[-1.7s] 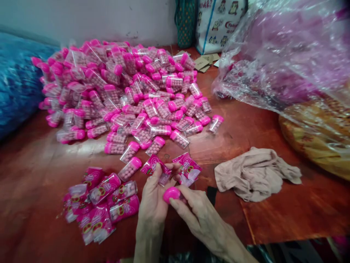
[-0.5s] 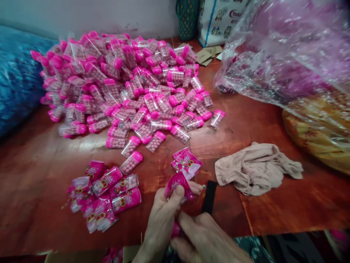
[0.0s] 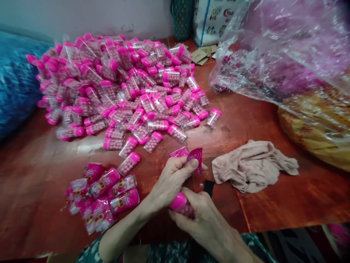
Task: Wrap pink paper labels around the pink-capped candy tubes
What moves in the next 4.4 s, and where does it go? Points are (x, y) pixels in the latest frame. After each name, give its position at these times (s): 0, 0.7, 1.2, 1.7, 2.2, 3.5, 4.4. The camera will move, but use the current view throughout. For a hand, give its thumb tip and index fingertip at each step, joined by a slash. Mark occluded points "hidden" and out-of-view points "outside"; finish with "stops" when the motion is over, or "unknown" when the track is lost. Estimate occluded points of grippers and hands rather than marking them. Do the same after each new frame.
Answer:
pink-capped candy tube: (183, 205) (181, 223) (200, 194) (198, 197) stops
pink printed label sleeve: (194, 160) (192, 175) (167, 168) (186, 172) (187, 172) (189, 169) (191, 174)
left hand: (198, 159)/(208, 165) (195, 174)/(207, 177) (177, 166)/(177, 168) (184, 167)/(192, 166) (184, 165)/(197, 165) (183, 165)/(198, 162) (176, 163)/(182, 159)
right hand: (174, 213)/(173, 210) (173, 232)/(170, 228) (196, 193)/(196, 194) (204, 183)/(197, 176) (201, 179)/(197, 171) (199, 175)/(199, 172) (207, 172)/(203, 170)

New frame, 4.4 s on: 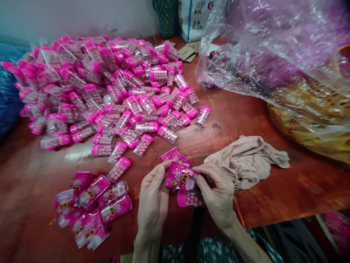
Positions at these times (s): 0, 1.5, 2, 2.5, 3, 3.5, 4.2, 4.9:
pink printed label sleeve: (180, 177) (186, 180) (183, 179) (180, 180) (186, 184) (188, 183) (177, 193) (176, 194)
left hand: (164, 167)/(171, 162) (174, 175)/(174, 177) (168, 172)/(172, 170) (174, 172)/(173, 180) (174, 171)/(177, 184) (180, 184)/(179, 184) (180, 186)/(182, 183) (174, 187)/(174, 180)
right hand: (197, 174)/(193, 172) (198, 172)/(195, 172) (195, 176)/(188, 170) (194, 177)/(188, 178) (200, 180)/(188, 179) (200, 181)/(188, 178) (189, 186)/(181, 186) (203, 183)/(192, 179)

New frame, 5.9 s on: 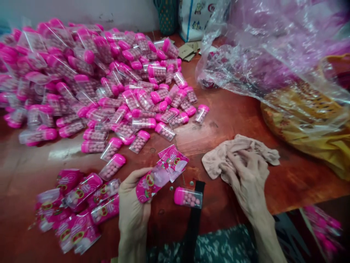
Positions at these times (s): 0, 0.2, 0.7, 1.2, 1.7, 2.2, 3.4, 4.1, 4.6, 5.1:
pink-capped candy tube: (188, 198) (188, 198) (185, 196) (198, 197) (197, 207) (199, 202) (197, 194) (193, 192) (190, 189) (201, 193)
pink printed label sleeve: (152, 183) (148, 184) (151, 195) (160, 197) (168, 204) (171, 203) (172, 204) (168, 199) (166, 196) (165, 191)
left hand: (151, 177)/(144, 171) (152, 179)/(146, 172) (152, 186)/(143, 181) (161, 190)/(158, 183) (171, 195)/(173, 190) (174, 194)/(176, 188) (182, 201)/(183, 200) (178, 196)/(178, 196) (176, 191)/(175, 191) (170, 186)/(170, 186)
right hand: (223, 162)/(227, 153) (225, 155)/(223, 158) (184, 199)/(186, 193) (197, 193)/(197, 186) (194, 197)/(189, 196) (195, 200)/(191, 194) (195, 183)/(192, 179) (197, 190)/(196, 184) (194, 188)/(194, 183) (199, 182)/(198, 183)

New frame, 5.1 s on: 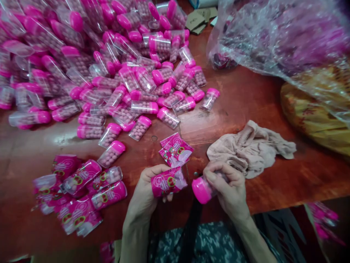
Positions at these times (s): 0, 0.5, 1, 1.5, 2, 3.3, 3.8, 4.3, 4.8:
pink-capped candy tube: (208, 186) (195, 203) (189, 201) (191, 216) (196, 216) (201, 186) (199, 187) (196, 181) (195, 183)
pink printed label sleeve: (168, 182) (167, 180) (165, 180) (166, 185) (168, 188) (174, 191) (173, 192) (174, 184) (173, 182)
left hand: (174, 177)/(174, 177) (173, 176)/(173, 175) (172, 176)/(172, 175) (173, 178)/(174, 173) (176, 179)/(179, 175) (183, 182)/(187, 173) (182, 182)/(185, 176) (183, 179)/(184, 172) (175, 178)/(184, 173)
right hand: (206, 174)/(205, 176) (188, 193)/(180, 172) (183, 196)/(176, 186) (182, 205)/(178, 202) (186, 204)/(182, 200) (200, 172)/(201, 180) (197, 175)/(201, 184) (196, 174)/(196, 178) (194, 182)/(195, 173)

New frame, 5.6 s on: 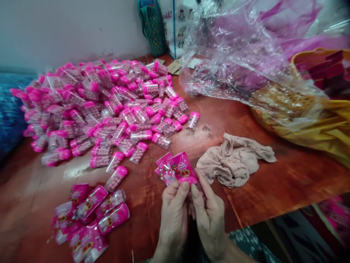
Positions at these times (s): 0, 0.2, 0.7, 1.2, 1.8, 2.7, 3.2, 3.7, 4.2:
pink-capped candy tube: (189, 191) (191, 192) (194, 186) (190, 187) (190, 186) (175, 181) (171, 183) (169, 182) (165, 193)
pink printed label sleeve: (184, 169) (185, 169) (203, 171) (202, 171) (199, 169) (177, 169) (173, 176) (172, 177) (163, 188)
left hand: (188, 182)/(190, 185) (192, 185)/(196, 189) (199, 191)/(201, 192) (199, 189)/(197, 188) (184, 179)/(186, 172) (169, 176)/(171, 173) (172, 180)/(173, 177) (171, 181)/(179, 186) (168, 198)/(170, 198)
right hand: (194, 191)/(193, 171) (196, 189)/(194, 170) (195, 183)/(195, 182) (193, 183)/(191, 183) (196, 177)/(190, 184) (177, 192)/(182, 180) (175, 194)/(175, 196) (177, 190)/(176, 194) (164, 199)/(166, 205)

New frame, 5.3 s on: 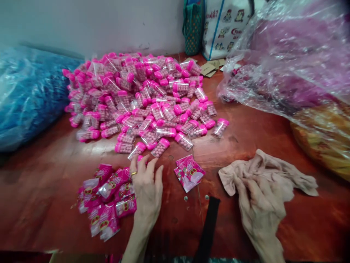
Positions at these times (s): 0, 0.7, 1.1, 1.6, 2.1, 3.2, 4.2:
beige cloth: (267, 175) (266, 176) (266, 176) (262, 183) stops
pink-capped candy tube: (137, 162) (137, 167) (167, 166) (167, 165) (164, 167) stops
pink printed label sleeve: (190, 172) (190, 172) (190, 172) (190, 172) (196, 170) (174, 194) (180, 174)
left hand: (160, 168)/(160, 161) (143, 169)/(140, 164) (171, 169)/(169, 161) (174, 170)/(171, 161) (167, 177)/(166, 168) (175, 181)/(176, 184) (178, 172)/(175, 166)
right hand: (238, 180)/(240, 182) (237, 180)/(241, 180) (242, 180)/(240, 180) (201, 178)/(207, 173) (203, 175)/(203, 179) (177, 201)/(179, 198) (187, 177)/(184, 182)

